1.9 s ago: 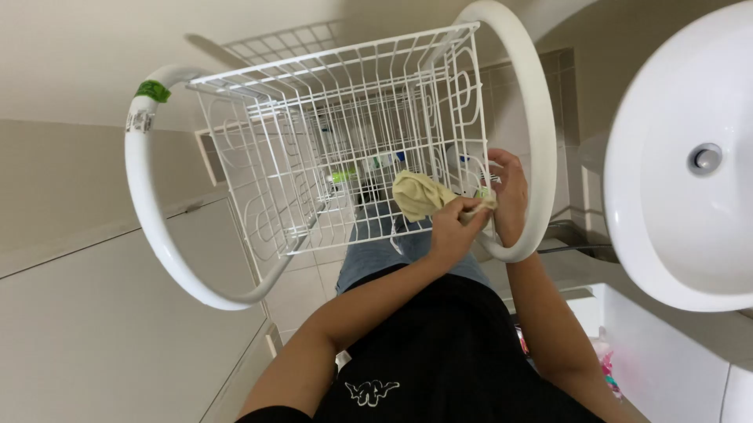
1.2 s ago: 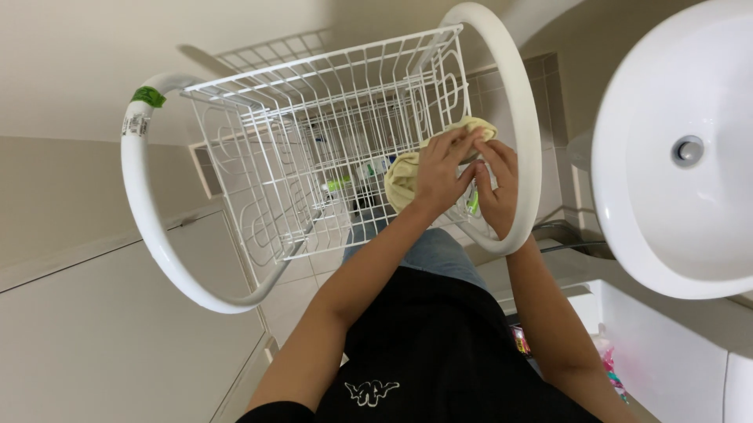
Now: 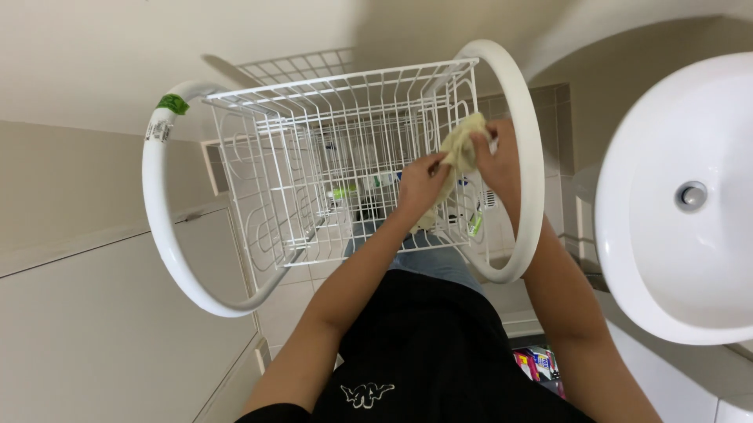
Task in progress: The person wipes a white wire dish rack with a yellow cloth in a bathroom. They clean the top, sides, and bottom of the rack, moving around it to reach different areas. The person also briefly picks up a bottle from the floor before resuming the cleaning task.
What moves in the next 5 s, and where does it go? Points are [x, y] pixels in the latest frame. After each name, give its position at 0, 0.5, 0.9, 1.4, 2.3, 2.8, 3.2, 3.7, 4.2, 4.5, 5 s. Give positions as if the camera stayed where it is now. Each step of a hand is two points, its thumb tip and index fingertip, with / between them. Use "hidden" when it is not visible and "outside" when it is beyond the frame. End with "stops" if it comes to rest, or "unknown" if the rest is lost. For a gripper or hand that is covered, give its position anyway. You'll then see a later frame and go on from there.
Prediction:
yellow cloth: [461, 146] [453, 131] [459, 208] [456, 222] [386, 239] [359, 214] [316, 207] [354, 213] [386, 195] [350, 195] [354, 177]
white wire rack with curved handles: [351, 170] [355, 171] [361, 168] [347, 164] [358, 195] [363, 184] [377, 187] [370, 178] stops
left hand: [447, 164]/[447, 156] [453, 165]/[451, 150] [476, 251]/[477, 244] [440, 262]/[436, 260] [341, 315]/[349, 292] [319, 329]/[321, 310] [310, 323]/[315, 307] [327, 284]/[327, 271] [339, 250]/[318, 226] stops
right hand: [471, 135]/[484, 132] [475, 135]/[495, 136] [494, 250]/[511, 246] [534, 225]/[534, 219] [406, 265]/[396, 255] [325, 241]/[332, 231] [311, 257]/[310, 241] [401, 232]/[416, 222] [392, 185]/[405, 170] [334, 213]/[337, 198] [347, 193]/[348, 174]

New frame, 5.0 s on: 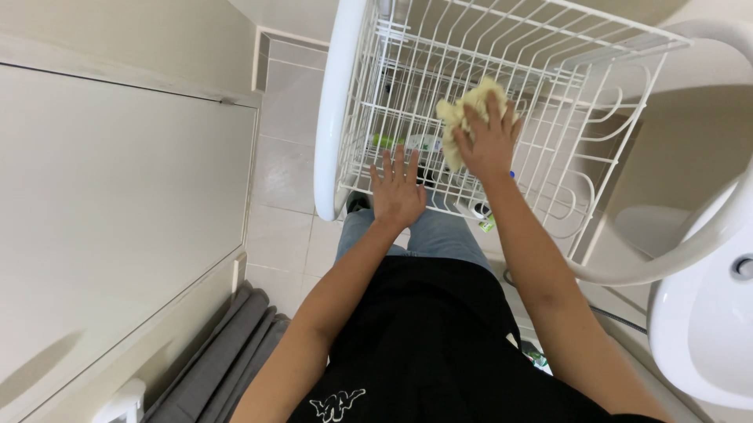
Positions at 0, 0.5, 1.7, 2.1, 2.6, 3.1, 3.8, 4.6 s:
yellow cloth: [471, 115] [463, 154] [456, 169] [563, 50] [436, 24] [351, 52] outside [608, 3]
white wire rack with curved handles: [485, 118] [489, 118] [479, 112] [474, 111] [482, 111] [486, 114] [492, 104] [485, 103]
left hand: [419, 185]/[413, 151] [422, 185]/[416, 152] [424, 185]/[418, 152] [419, 180]/[408, 147] [425, 180]/[413, 145] [429, 177]/[416, 151] [431, 177]/[420, 151] [434, 173]/[423, 145]
right hand: [456, 128]/[464, 109] [471, 163]/[469, 148] [464, 159]/[467, 144] [623, 33]/[612, 51] [436, 22]/[436, 17] [356, 81]/[374, 50] outside [597, 26]/outside

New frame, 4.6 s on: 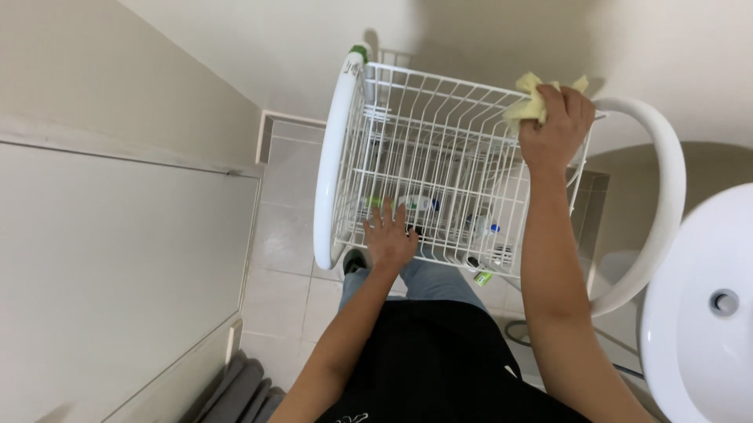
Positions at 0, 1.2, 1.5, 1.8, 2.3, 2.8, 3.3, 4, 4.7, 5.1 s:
yellow cloth: [539, 101] [462, 91] [461, 88] [458, 91] [499, 97] [472, 96] [561, 115] [474, 101] [502, 116] [547, 137]
white wire rack with curved handles: [453, 172] [458, 176] [459, 179] [458, 180] [455, 185] [457, 187] [456, 186] [452, 188] [464, 194] [462, 199]
right hand: [533, 116]/[537, 88] [454, 111]/[443, 82] [452, 111]/[443, 82] [449, 112]/[439, 83] [493, 119]/[502, 82] [453, 111]/[462, 75] [548, 129]/[575, 96] [474, 130]/[473, 99] [492, 123]/[502, 95] [545, 148]/[559, 119]

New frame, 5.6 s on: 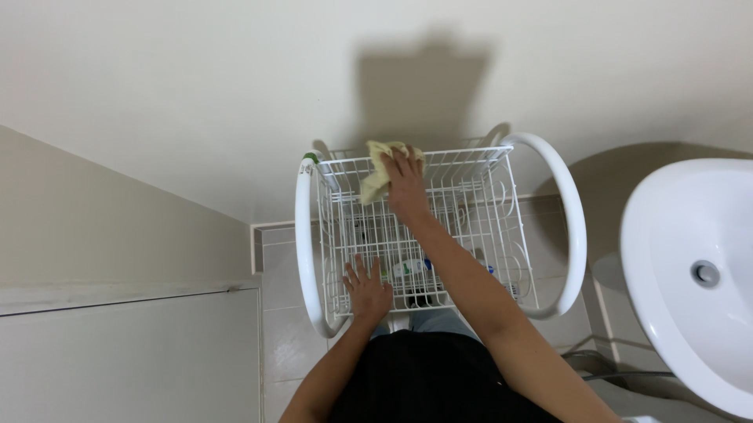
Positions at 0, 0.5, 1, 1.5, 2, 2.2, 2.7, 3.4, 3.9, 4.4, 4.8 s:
yellow cloth: [386, 167] [459, 160] [464, 170] [428, 163] [418, 176] [415, 175] [395, 214] [434, 211] [409, 230] [404, 237] [435, 214]
right hand: [393, 175]/[386, 151] [467, 174]/[475, 154] [472, 159]/[486, 170] [429, 172]/[440, 158] [421, 183]/[421, 177] [418, 186]/[423, 173] [384, 237]/[387, 222] [438, 233]/[440, 215] [423, 243]/[418, 232] [405, 268]/[398, 244] [452, 229]/[450, 206]

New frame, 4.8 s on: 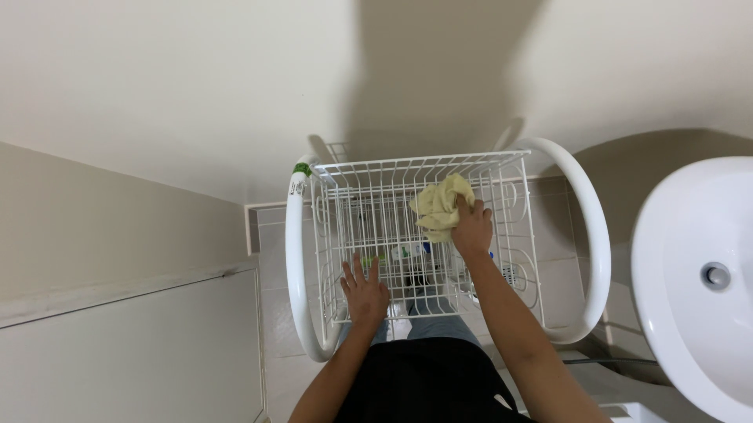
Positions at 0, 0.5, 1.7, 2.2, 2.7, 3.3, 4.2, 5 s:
yellow cloth: [442, 206] [411, 239] [435, 196] [436, 225] [408, 235] [456, 206] [423, 225] [424, 206]
right hand: [460, 223]/[460, 198] [411, 267]/[410, 246] [446, 214]/[446, 193] [451, 240]/[449, 227] [400, 257]/[395, 236] [450, 232]/[460, 211] [426, 249]/[418, 232] [415, 226]/[413, 201]

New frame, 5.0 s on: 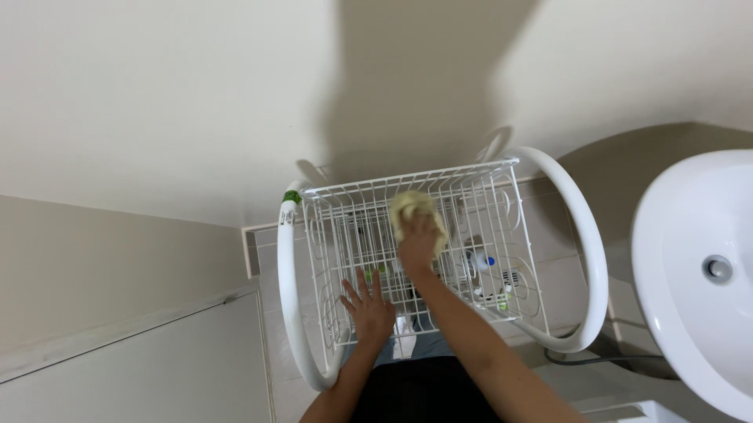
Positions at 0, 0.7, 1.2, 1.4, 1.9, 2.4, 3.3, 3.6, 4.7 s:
yellow cloth: [415, 216] [443, 214] [451, 227] [469, 187] [376, 199] [479, 156] [337, 225] [339, 255] [330, 191]
white wire rack with curved handles: [421, 253] [422, 256] [416, 253] [413, 252] [421, 253] [425, 253] [444, 292] [450, 289] [435, 276]
left hand: [387, 305]/[375, 272] [386, 306]/[375, 274] [383, 305]/[372, 272] [379, 303]/[370, 271] [379, 304]/[370, 274] [380, 314]/[379, 293] [360, 346]/[339, 321] [363, 333]/[344, 309] [346, 360]/[333, 331]
right hand: [408, 237]/[404, 211] [448, 228]/[450, 208] [455, 238]/[463, 224] [468, 195]/[488, 180] [362, 211]/[377, 184] [471, 163]/[494, 145] [348, 236]/[337, 203] [337, 298]/[329, 282] [323, 204]/[334, 172]

